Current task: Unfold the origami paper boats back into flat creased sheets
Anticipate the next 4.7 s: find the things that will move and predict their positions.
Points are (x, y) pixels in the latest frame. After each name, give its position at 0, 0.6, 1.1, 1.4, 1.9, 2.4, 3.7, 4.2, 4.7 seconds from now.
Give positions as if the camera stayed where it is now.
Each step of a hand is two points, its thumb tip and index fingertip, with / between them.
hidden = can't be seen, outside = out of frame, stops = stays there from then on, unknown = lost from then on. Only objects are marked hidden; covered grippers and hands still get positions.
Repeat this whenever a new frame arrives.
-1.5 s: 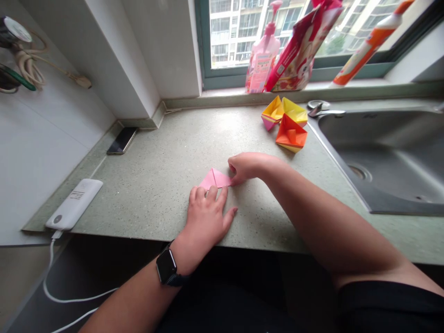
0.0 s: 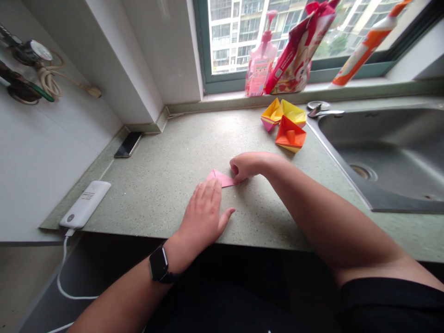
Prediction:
left hand: (230, 208)/(219, 183) (241, 208)/(233, 184) (228, 183)/(224, 166) (231, 183)/(224, 164) (199, 192)/(194, 170) (205, 189)/(217, 168) (214, 183)/(220, 167) (219, 190)/(226, 171) (220, 192)/(226, 172)

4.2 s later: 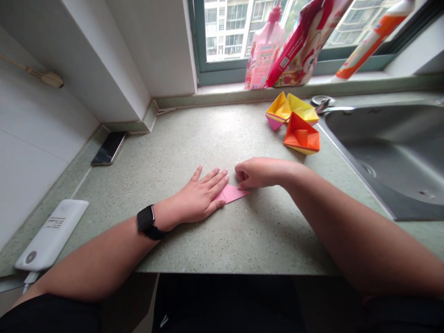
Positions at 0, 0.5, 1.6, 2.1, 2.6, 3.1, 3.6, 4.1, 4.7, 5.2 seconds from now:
pink origami paper: (229, 194) (229, 194) (223, 192) (230, 189) (222, 176) (222, 170) (219, 171) (224, 172) (225, 171) (221, 177)
left hand: (226, 203)/(231, 178) (227, 205)/(231, 179) (230, 212)/(232, 175) (231, 198)/(224, 187) (221, 182)/(220, 177) (223, 183)/(221, 162) (227, 183)/(220, 157) (224, 183)/(222, 158) (213, 173)/(219, 162) (219, 175)/(216, 167)
right hand: (241, 188)/(243, 187) (240, 189)/(241, 185) (241, 190)/(241, 184) (235, 179)/(235, 180) (228, 181)/(228, 173) (229, 176)/(227, 159) (225, 178)/(224, 162) (231, 178)/(226, 163) (238, 172)/(227, 166) (227, 182)/(223, 174)

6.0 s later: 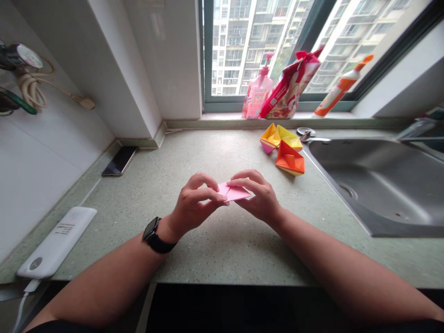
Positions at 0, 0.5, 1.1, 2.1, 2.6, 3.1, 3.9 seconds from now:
pink origami paper: (232, 192) (228, 195) (228, 189) (226, 194) (223, 188) (227, 200) (227, 200)
left hand: (229, 203)/(226, 205) (227, 196)/(228, 192) (228, 195)/(225, 196) (225, 195)/(226, 190) (221, 187)/(222, 187) (229, 216)/(229, 193) (228, 213)/(226, 193)
right hand: (229, 194)/(226, 186) (231, 191)/(228, 193) (233, 190)/(235, 192) (233, 191)/(230, 195) (231, 187)/(228, 189) (232, 197)/(230, 189) (229, 201)/(222, 190)

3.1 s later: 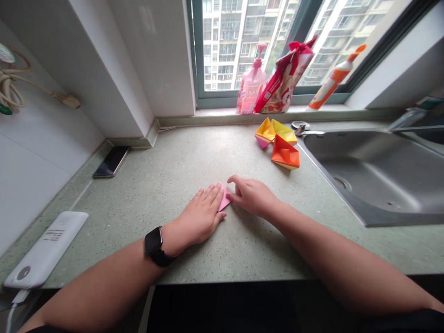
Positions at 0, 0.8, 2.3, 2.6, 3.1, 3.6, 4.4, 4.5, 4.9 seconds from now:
pink origami paper: (223, 198) (223, 198) (220, 199) (219, 204) (224, 197) (221, 182) (222, 197) (220, 199) (223, 203)
left hand: (226, 213)/(226, 190) (225, 210)/(223, 190) (214, 198)/(220, 192) (214, 210)/(217, 204) (217, 201)/(218, 199) (222, 191)/(219, 192) (221, 189)/(211, 199) (220, 188)/(212, 198) (222, 192)/(219, 197)
right hand: (228, 194)/(226, 186) (226, 198)/(218, 188) (227, 198)/(219, 188) (231, 202)/(224, 200) (231, 207)/(224, 199) (224, 188)/(228, 195) (221, 191)/(233, 201) (221, 193)/(234, 203) (223, 192)/(227, 199)

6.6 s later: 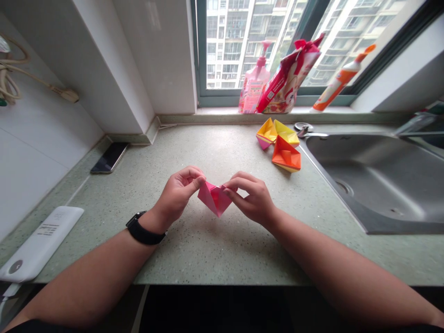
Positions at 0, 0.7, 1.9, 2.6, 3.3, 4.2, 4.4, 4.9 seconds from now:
pink origami paper: (216, 199) (214, 172) (219, 193) (216, 183) (221, 200) (222, 201) (222, 202) (230, 202)
left hand: (209, 178)/(201, 184) (182, 157)/(180, 163) (218, 202)/(215, 188) (213, 197)/(209, 182) (219, 210)/(231, 195) (217, 185)/(221, 197) (218, 185)/(223, 195) (222, 188)/(226, 200)
right hand: (224, 189)/(222, 193) (244, 172)/(243, 175) (242, 176)/(239, 180) (248, 165)/(249, 167) (226, 193)/(227, 188) (222, 194)/(234, 207) (220, 192)/(235, 206) (225, 187)/(233, 199)

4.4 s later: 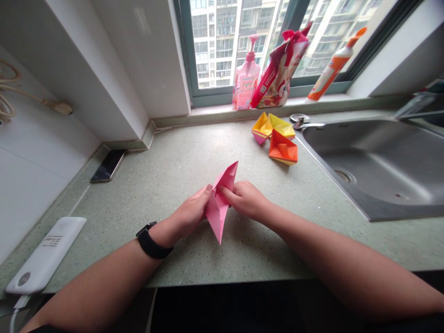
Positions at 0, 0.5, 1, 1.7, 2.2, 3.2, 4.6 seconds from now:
pink origami paper: (220, 201) (228, 201) (221, 204) (223, 181) (224, 177) (218, 177) (213, 188)
left hand: (215, 185)/(222, 194) (218, 187)/(224, 198) (220, 186)/(224, 195) (216, 186)/(215, 187) (206, 182)/(206, 184) (198, 178)/(203, 175) (211, 192)/(209, 190)
right hand: (218, 191)/(234, 204) (223, 186)/(231, 198) (221, 182)/(220, 185) (220, 182)/(220, 183) (229, 174)/(229, 172) (232, 173)/(235, 177) (223, 189)/(224, 194)

